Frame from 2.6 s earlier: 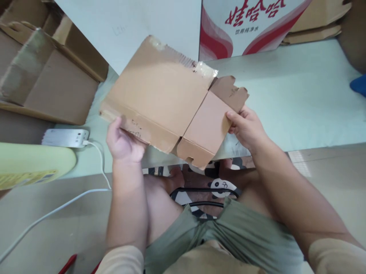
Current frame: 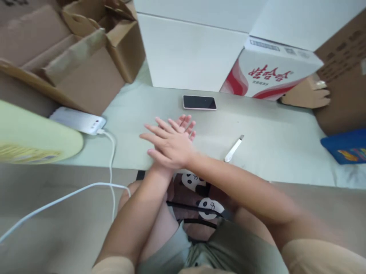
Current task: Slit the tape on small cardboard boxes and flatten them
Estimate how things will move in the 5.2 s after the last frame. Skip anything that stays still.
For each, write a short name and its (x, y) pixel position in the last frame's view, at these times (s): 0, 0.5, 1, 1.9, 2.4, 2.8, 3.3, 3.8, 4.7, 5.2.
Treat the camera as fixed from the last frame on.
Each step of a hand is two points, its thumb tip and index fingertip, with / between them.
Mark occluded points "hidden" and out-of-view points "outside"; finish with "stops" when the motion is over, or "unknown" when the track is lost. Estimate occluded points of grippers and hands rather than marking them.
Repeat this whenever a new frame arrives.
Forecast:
small cardboard box with clear tape: (74, 76) (74, 76) (84, 69) (200, 134) (192, 152) (189, 157) (192, 155) (193, 155) (189, 153) (179, 92)
right hand: (145, 155)/(138, 139) (81, 103)/(49, 91) (90, 101)/(81, 101) (235, 157)/(224, 151) (225, 158)/(244, 135) (222, 166)/(216, 155) (231, 156)/(225, 150) (232, 178)/(225, 152) (246, 156)/(233, 139) (225, 159)/(227, 132)

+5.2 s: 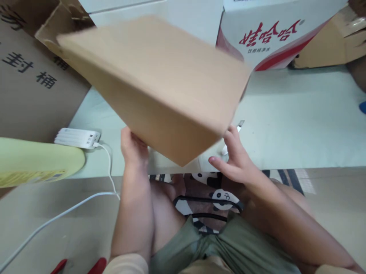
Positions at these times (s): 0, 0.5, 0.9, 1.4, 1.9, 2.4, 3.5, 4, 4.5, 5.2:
small cardboard box with clear tape: (163, 88) (195, 125) (183, 136) (178, 152) (177, 152) (175, 151) (176, 151) (176, 150) (175, 150) (178, 147)
white utility knife: (232, 141) (232, 141) (232, 141) (231, 139) (231, 138) (292, 133) (238, 198) (243, 205) (244, 204) (278, 199)
left hand: (144, 115)/(155, 116) (191, 168)/(189, 170) (133, 138)/(136, 136) (157, 134)/(166, 135) (172, 144)/(171, 136) (173, 147)/(174, 136) (171, 147)/(174, 136) (173, 148)/(175, 137) (172, 147)/(175, 137) (169, 147)/(162, 139)
right hand: (209, 159)/(208, 125) (233, 136)/(233, 112) (212, 150)/(207, 128) (223, 136)/(225, 133) (227, 139)/(227, 136) (253, 138)/(252, 125) (209, 176)/(208, 181) (212, 178)/(215, 192) (221, 183)/(226, 197) (239, 179)/(242, 184)

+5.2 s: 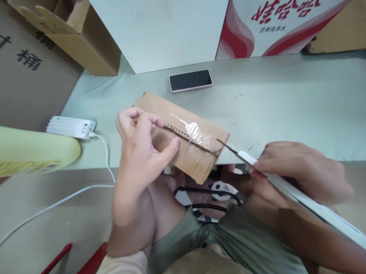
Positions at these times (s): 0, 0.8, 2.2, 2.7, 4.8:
small cardboard box with clear tape: (180, 137) (179, 138) (180, 137) (178, 137) (199, 125)
white utility knife: (295, 194) (244, 184) hidden (241, 122) hidden
left hand: (170, 137)/(162, 128) (175, 138)/(173, 123) (183, 140)/(176, 129) (182, 145)/(172, 137) (156, 143)/(154, 126)
right hand: (248, 171)/(252, 178) (220, 175)/(209, 169) unknown

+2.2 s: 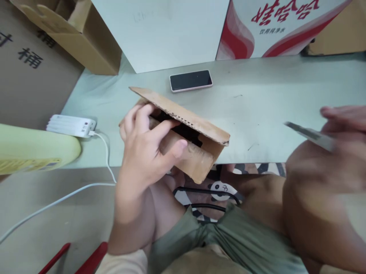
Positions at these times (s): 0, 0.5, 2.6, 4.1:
small cardboard box with clear tape: (180, 135) (179, 136) (193, 125) (183, 121)
white utility knife: hidden (241, 121) hidden (252, 124)
left hand: (183, 139)/(177, 128) (183, 144)/(172, 136) (157, 142)/(154, 125) (137, 112)/(150, 114)

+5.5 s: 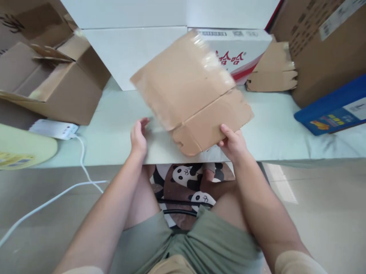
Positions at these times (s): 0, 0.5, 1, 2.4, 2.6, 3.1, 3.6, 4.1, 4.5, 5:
small cardboard box with clear tape: (192, 93) (275, 86) (235, 61) (235, 61) (235, 61) hidden hidden hidden hidden hidden
open brown cardboard box: (51, 85) (51, 85) (51, 85) (29, 87) (28, 87) (40, 93) (94, 168) (143, 121) (159, 128) (155, 131)
left hand: (137, 121)/(148, 123) (155, 130)/(151, 139) (155, 131)/(150, 139) (66, 111)/(38, 101) (62, 107)/(24, 90) (29, 102)/outside (124, 166)/(124, 167) (137, 156)/(132, 159) (145, 164)/(135, 145) (149, 156)/(145, 134)
right hand: (218, 125)/(218, 123) (284, 113)/(285, 122) (274, 81)/(279, 83) (227, 126)/(229, 123) (228, 126)/(229, 123) (227, 126)/(229, 123) (228, 126)/(227, 124) (203, 140)/(210, 114) (211, 142)/(200, 146) (201, 140)/(201, 141)

